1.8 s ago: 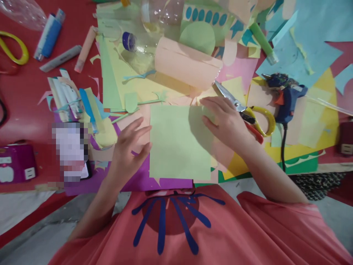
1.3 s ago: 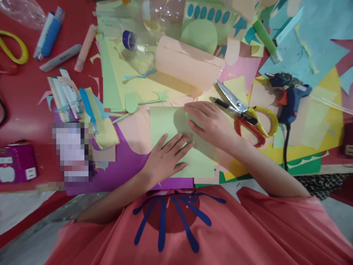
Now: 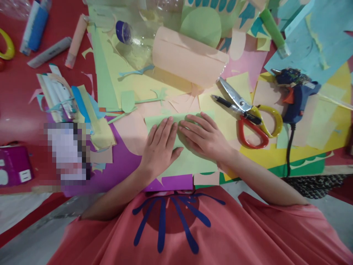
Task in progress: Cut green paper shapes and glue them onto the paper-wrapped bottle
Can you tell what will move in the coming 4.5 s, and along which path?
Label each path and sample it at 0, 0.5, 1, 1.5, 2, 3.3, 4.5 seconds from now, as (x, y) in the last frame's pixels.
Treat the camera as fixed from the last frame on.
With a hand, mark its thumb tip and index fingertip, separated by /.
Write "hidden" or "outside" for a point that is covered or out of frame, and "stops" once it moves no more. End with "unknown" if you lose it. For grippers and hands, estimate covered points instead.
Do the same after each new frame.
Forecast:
left hand: (178, 146)/(178, 122) (179, 145)/(177, 124) (179, 146)/(178, 123) (179, 146)/(177, 125) (180, 146)/(178, 125) (178, 142)/(179, 128) (165, 146)/(166, 127)
right hand: (186, 137)/(174, 130) (186, 141)/(178, 132) (184, 146)/(177, 132) (185, 145)/(178, 133) (185, 145)/(179, 132) (185, 135)/(177, 127) (204, 130)/(205, 119)

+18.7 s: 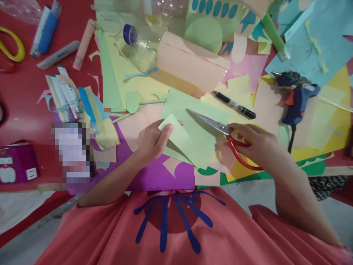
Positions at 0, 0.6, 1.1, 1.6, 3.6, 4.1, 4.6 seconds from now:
light green paper strip: (181, 138) (188, 127) (195, 117) (208, 108) (214, 124) (212, 121) (214, 124)
scissors with red and yellow handles: (229, 132) (240, 113) (246, 110) stops
right hand: (230, 138)/(225, 129) (233, 121)/(230, 116) (186, 115)/(192, 117) (205, 101)/(203, 115) unknown

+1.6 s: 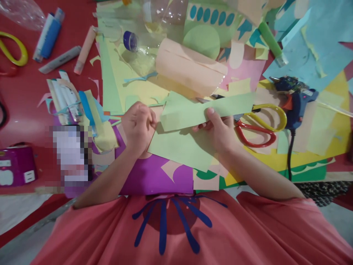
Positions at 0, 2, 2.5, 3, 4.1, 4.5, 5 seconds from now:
light green paper strip: (207, 112) (212, 129) (210, 125) (213, 128) (217, 126) stops
left hand: (151, 106)/(150, 120) (182, 128)/(181, 118) (178, 125)/(178, 118) (179, 126)/(180, 120) (179, 125)/(183, 126) (177, 125)/(182, 119) (176, 127)/(182, 118)

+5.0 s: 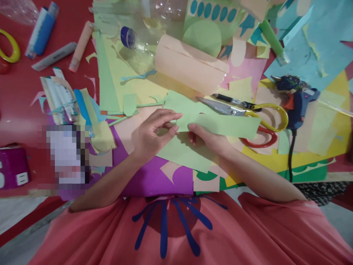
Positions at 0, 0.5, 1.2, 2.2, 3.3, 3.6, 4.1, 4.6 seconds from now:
light green paper strip: (217, 125) (209, 105) (195, 99) (188, 98) (173, 87) (174, 89) (185, 94) (186, 96)
scissors with red and yellow handles: (245, 113) (245, 113) (245, 113) (245, 113) (245, 131) (245, 133) (229, 134) (228, 135)
left hand: (176, 127)/(182, 118) (174, 123)/(171, 101) (186, 135)/(181, 141) (179, 132)/(188, 124) (175, 128)/(182, 115) (175, 131)/(183, 115) (178, 138)/(189, 119) (178, 139)/(190, 119)
right hand: (184, 121)/(194, 143) (191, 119)/(194, 133) (200, 111)/(202, 120) (215, 114)/(214, 118) unknown

